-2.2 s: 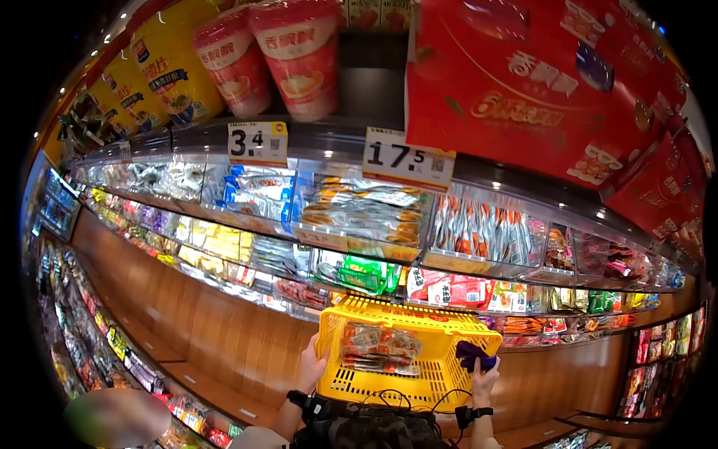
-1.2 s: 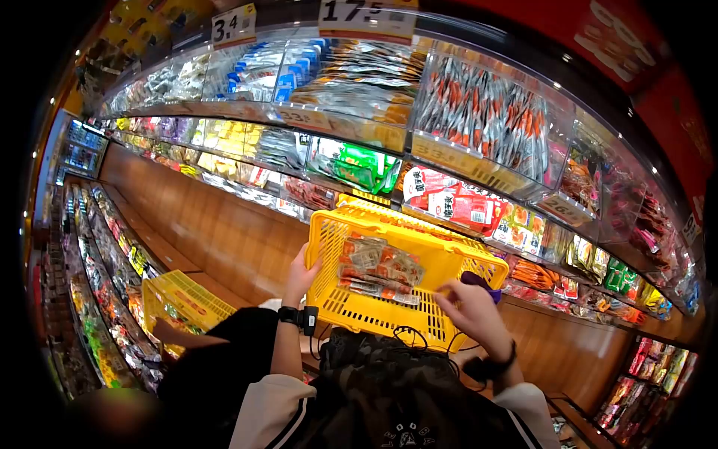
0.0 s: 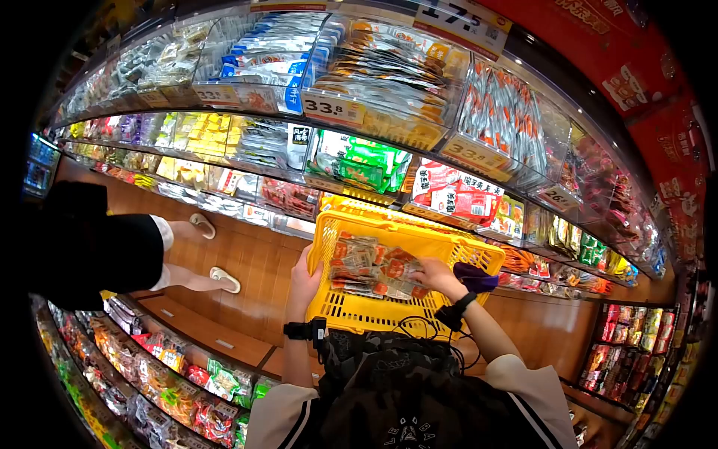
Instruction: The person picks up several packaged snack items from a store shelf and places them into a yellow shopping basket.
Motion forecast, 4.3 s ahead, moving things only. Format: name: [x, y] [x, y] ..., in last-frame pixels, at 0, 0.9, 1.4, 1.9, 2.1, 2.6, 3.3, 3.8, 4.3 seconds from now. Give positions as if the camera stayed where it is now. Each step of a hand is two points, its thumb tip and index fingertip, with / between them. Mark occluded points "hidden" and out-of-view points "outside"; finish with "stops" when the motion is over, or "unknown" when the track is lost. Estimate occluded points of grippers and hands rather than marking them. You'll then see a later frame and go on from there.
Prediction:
orange and silver snack packet: hidden hidden [443, 248] [563, 162] [549, 148] [537, 134] [541, 132] [555, 139] [555, 138]
left hand: [320, 258]/[315, 242] [385, 271]/[387, 256] [398, 264]/[399, 252] [382, 270]/[379, 253] stops
right hand: [413, 277]/[414, 259] [404, 261]/[419, 229] [438, 252]/[454, 243] [574, 149]/[586, 140] [562, 127]/[569, 127] [546, 122]/[559, 113] [558, 117]/[558, 111] [555, 147]/[568, 128] [558, 149]/[570, 140]

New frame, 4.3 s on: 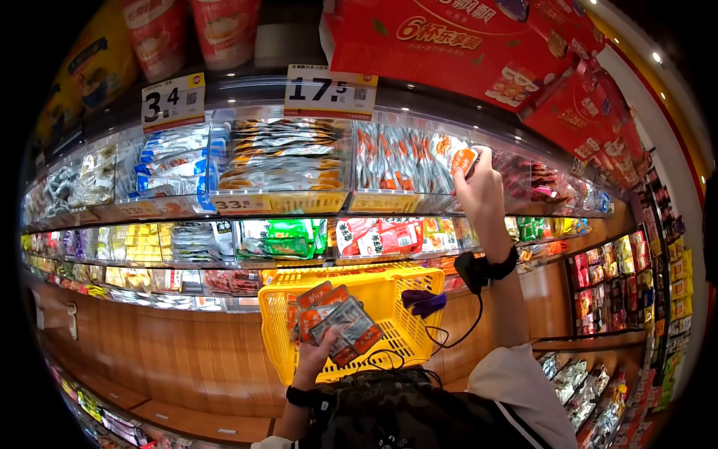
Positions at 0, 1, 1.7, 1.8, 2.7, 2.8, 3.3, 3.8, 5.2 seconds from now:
bunch of orange and silver snack packets: [333, 321] [333, 323] [334, 322] [335, 322] [335, 311] [332, 309] [339, 308] [328, 316] [327, 314]
orange and silver snack packet: hidden hidden hidden hidden [353, 316] [353, 314] [427, 247] [439, 140] hidden
left hand: [334, 328]/[329, 315] [333, 329]/[328, 317] [337, 328]/[336, 321] [338, 327]/[337, 319] [334, 316]/[329, 302] [335, 312]/[331, 297] [339, 313]/[333, 300] [330, 320]/[322, 308] [332, 317]/[327, 307]
right hand: [460, 165]/[470, 151] [461, 170]/[475, 156] [459, 173]/[473, 157] [453, 169]/[467, 150] [362, 290]/[364, 257] [354, 307]/[358, 276] [436, 214]/[442, 205] [444, 115]/[446, 119] [417, 122]/[422, 117]

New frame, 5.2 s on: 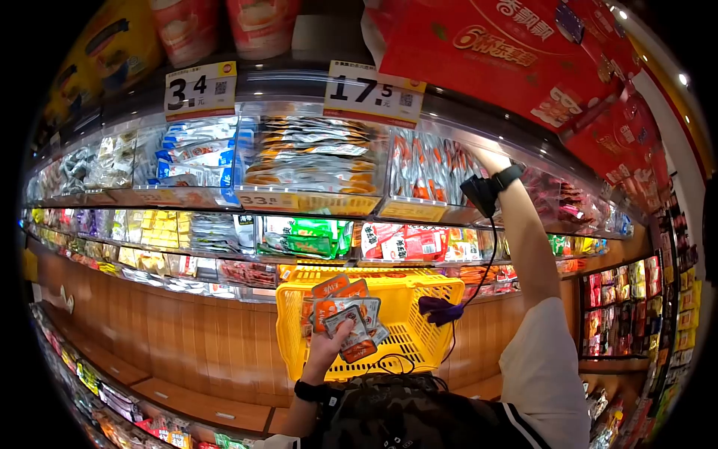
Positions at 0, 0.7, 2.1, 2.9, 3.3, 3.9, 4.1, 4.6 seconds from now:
bunch of orange and silver snack packets: [344, 317] [339, 319] [358, 309] [338, 323] [336, 335] [337, 332] [340, 329] [346, 332]
orange and silver snack packet: hidden hidden [379, 302] [481, 172] [432, 122] [417, 142] [410, 151] [399, 119]
left hand: [349, 321]/[345, 309] [343, 324]/[340, 314] [363, 312]/[345, 291] [340, 323]/[313, 301] [335, 333]/[312, 313] [340, 332]/[310, 314] [342, 330]/[318, 313] [348, 334]/[321, 314]
right hand: [451, 128]/[456, 123] [446, 146]/[450, 150] [382, 317]/[396, 288] [498, 184]/[499, 172] [444, 114]/[433, 111] [426, 140]/[426, 121] [407, 174]/[416, 136] [405, 123]/[412, 114]

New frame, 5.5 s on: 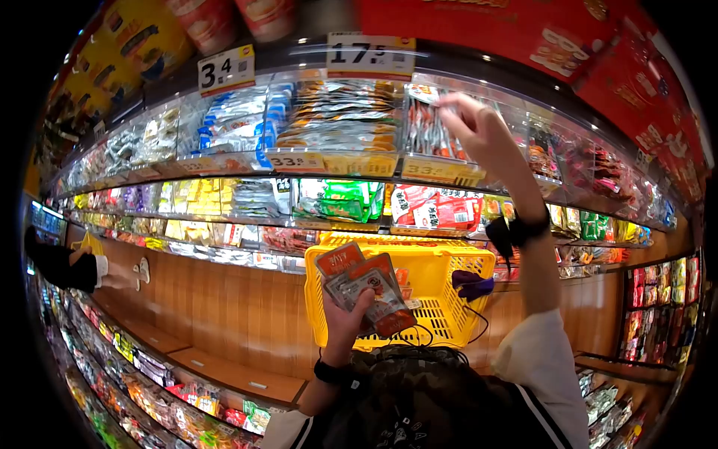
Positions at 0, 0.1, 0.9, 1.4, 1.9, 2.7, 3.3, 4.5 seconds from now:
bunch of orange and silver snack packets: [363, 290] [358, 284] [358, 275] [347, 282] [344, 283] [256, 299] [289, 295] [359, 250]
orange and silver snack packet: [376, 295] [370, 289] [437, 210] [482, 103] [476, 105] [493, 98] [451, 98] [458, 96]
orange and silver snack packet: hidden hidden [372, 271] [357, 279] [355, 281] [264, 295] [298, 292] [407, 223]
left hand: [368, 289]/[341, 266] [361, 281]/[337, 262] [363, 274]/[336, 257] [351, 283]/[328, 267] [349, 284]/[326, 268] [254, 302]/[238, 296] [291, 293]/[266, 282] [378, 252]/[346, 231]
right hand: [443, 120]/[447, 125] [433, 228]/[436, 217] [450, 224]/[448, 214] [503, 99]/[502, 95] [460, 103]/[469, 87] [468, 91]/[476, 84] [448, 103]/[444, 89] [414, 242]/[420, 234]

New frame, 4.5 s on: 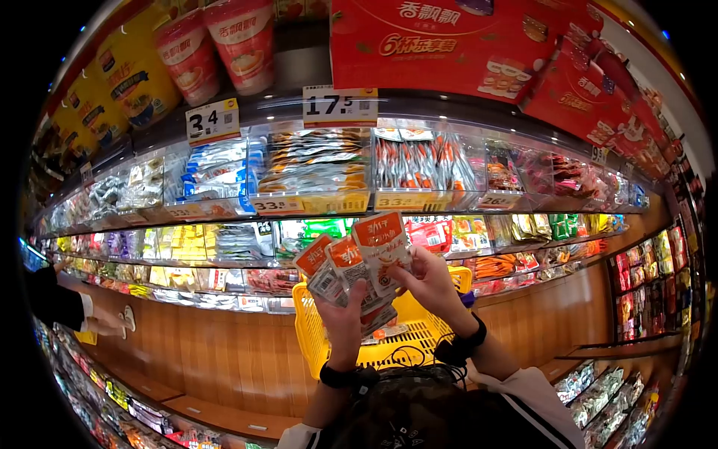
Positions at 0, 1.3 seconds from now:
bunch of orange and silver snack packets: [343, 281] [344, 297]
orange and silver snack packet: [384, 251] [420, 133]
left hand: [361, 280]/[329, 265] [352, 294]/[318, 276]
right hand: [392, 267]/[396, 260] [435, 142]/[439, 136]

